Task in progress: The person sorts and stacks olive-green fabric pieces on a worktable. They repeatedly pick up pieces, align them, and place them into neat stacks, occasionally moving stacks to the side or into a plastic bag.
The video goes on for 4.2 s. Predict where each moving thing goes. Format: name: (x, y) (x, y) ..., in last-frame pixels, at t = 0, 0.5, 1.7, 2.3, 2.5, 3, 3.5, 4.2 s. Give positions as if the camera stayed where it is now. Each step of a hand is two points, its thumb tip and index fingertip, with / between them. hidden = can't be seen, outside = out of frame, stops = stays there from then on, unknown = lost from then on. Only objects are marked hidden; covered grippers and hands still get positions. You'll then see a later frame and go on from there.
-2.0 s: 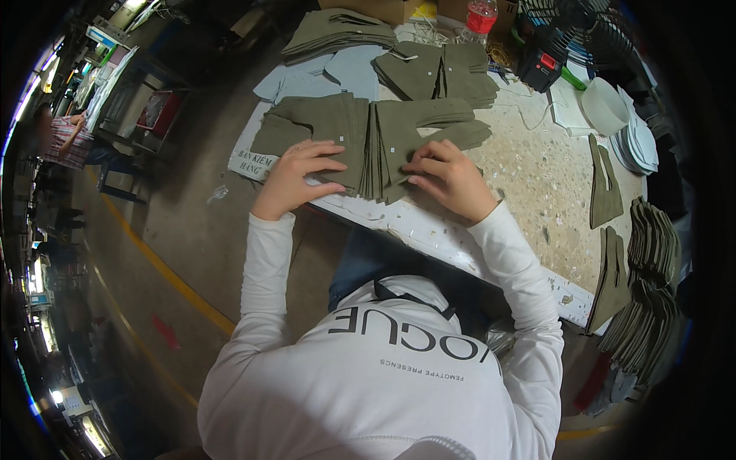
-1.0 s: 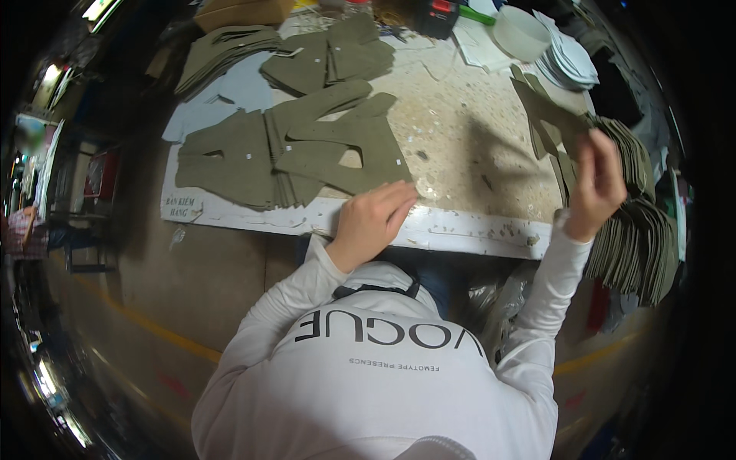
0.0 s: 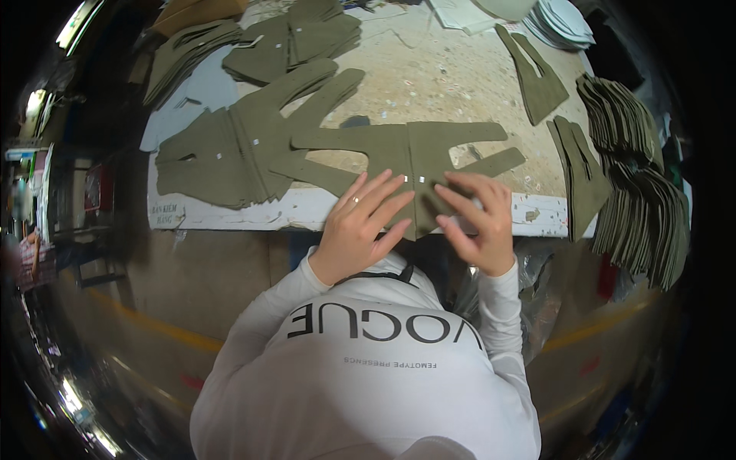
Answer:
large olive-green slotted fabric piece: (379, 155) (379, 173) stops
white sticker sheet: (458, 14) (458, 14) (458, 14) (458, 14) (456, 12) (452, 7) (448, 12) (440, 8)
left hand: (405, 225)/(407, 199) (225, 58)/(214, 58) (251, 57)/(239, 55) (353, 17)/(365, 13) (437, 23)/(441, 28) (453, 26)/(452, 24) (455, 31)/(455, 23) (244, 147)/(254, 125)
right hand: (440, 220)/(441, 192) (406, 64)/(402, 53) (367, 23)/(370, 8) (463, 34)/(464, 29) (475, 18)/(481, 16) (463, 21)/(473, 22) (463, 25)/(466, 22) (453, 3)/outside

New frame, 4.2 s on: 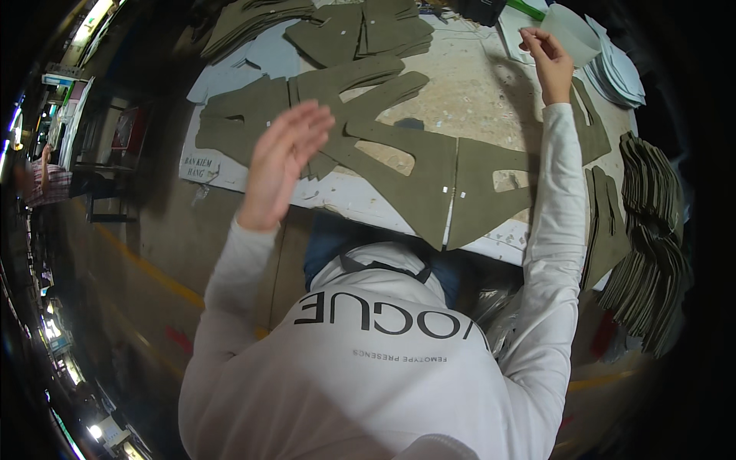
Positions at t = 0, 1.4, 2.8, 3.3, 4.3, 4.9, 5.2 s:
large olive-green slotted fabric piece: (420, 178) (425, 152) (424, 158) (415, 177) stops
small olive-green notched fabric piece: (328, 34) (328, 34) (328, 34) (328, 34) (336, 29) (344, 107) (423, 174)
small olive-green notched fabric piece: (392, 25) (392, 25) (392, 25) (392, 25) (393, 23) (527, 148) (479, 183)
left hand: (299, 120)/(313, 102) (353, 146)/(342, 173) (355, 151)/(350, 167) (269, 46)/(261, 46) (309, 25)/(315, 16) (312, 114)/(313, 79) (400, 202)/(405, 171)
right hand: (524, 34)/(521, 30) (374, 175)/(372, 168) (370, 176)/(374, 173) (462, 69)/(466, 66) (416, 23)/(431, 19) (557, 133)/(556, 109) (499, 203)/(509, 178)

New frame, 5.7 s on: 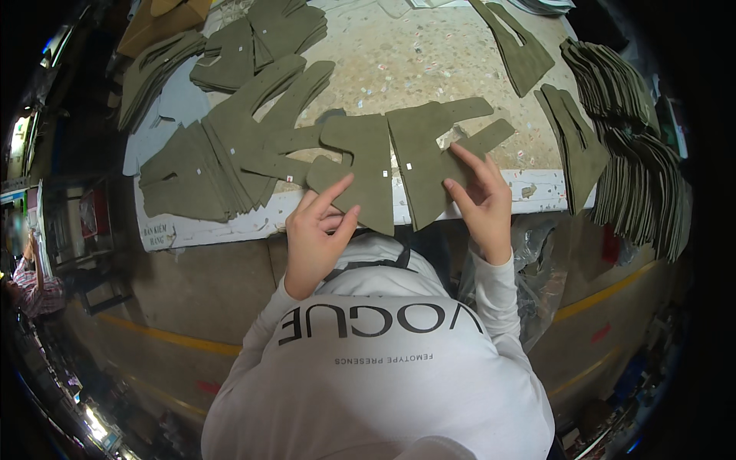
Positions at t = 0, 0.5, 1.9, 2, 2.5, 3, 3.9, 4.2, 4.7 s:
large olive-green slotted fabric piece: (287, 159) (287, 159) (287, 159) (287, 159) (321, 186) (155, 58) (136, 89) stops
large olive-green slotted fabric piece: (474, 124) (474, 124) (474, 124) (474, 124) (333, 172) (151, 52) (139, 85) stops
small olive-green notched fabric piece: (421, 159) (413, 134) hidden hidden hidden hidden hidden hidden hidden
olive-green slotted fabric piece: (184, 175) (184, 175) (184, 175) (184, 175) (184, 175) (184, 175) (208, 163) (206, 159) (159, 135)
olive-green slotted fabric piece: (246, 127) (246, 127) (246, 127) (246, 127) (246, 127) (246, 127) (246, 127) (245, 124) (271, 87)
left hand: (353, 208)/(349, 176) (368, 231)/(373, 215) (395, 249)/(404, 251) (375, 229)/(387, 211) (351, 192)/(337, 170) (116, 65)/(123, 38) (194, 217)/(186, 203) (209, 218)/(203, 201) (136, 152)/(135, 146)
right hand: (448, 183)/(458, 145) (404, 176)/(408, 146) (424, 197)/(434, 161) (419, 195)/(436, 147) (390, 173)/(367, 158) (415, 134)/(402, 124) (339, 150)/(326, 142) (277, 188)/(255, 174) (287, 77)/(291, 62)

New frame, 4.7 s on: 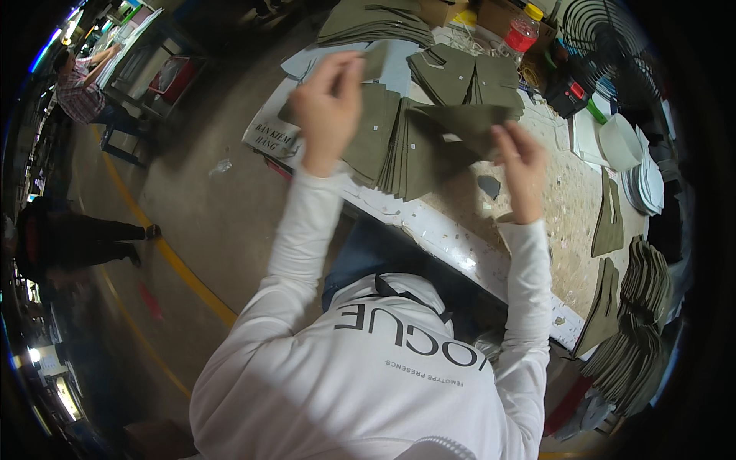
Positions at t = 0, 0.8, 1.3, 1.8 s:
olive-green slotted fabric piece: (362, 71) (487, 238) stops
olive-green slotted fabric piece: (469, 127) (543, 242) (528, 257) (533, 262)
left hand: (358, 66)/(359, 61) (434, 273)/(439, 269) (412, 199)/(403, 185) (510, 113)/(509, 103)
right hand: (494, 134)/(496, 125) (522, 291)/(523, 268) (497, 311)/(505, 291) (580, 149)/(579, 141)

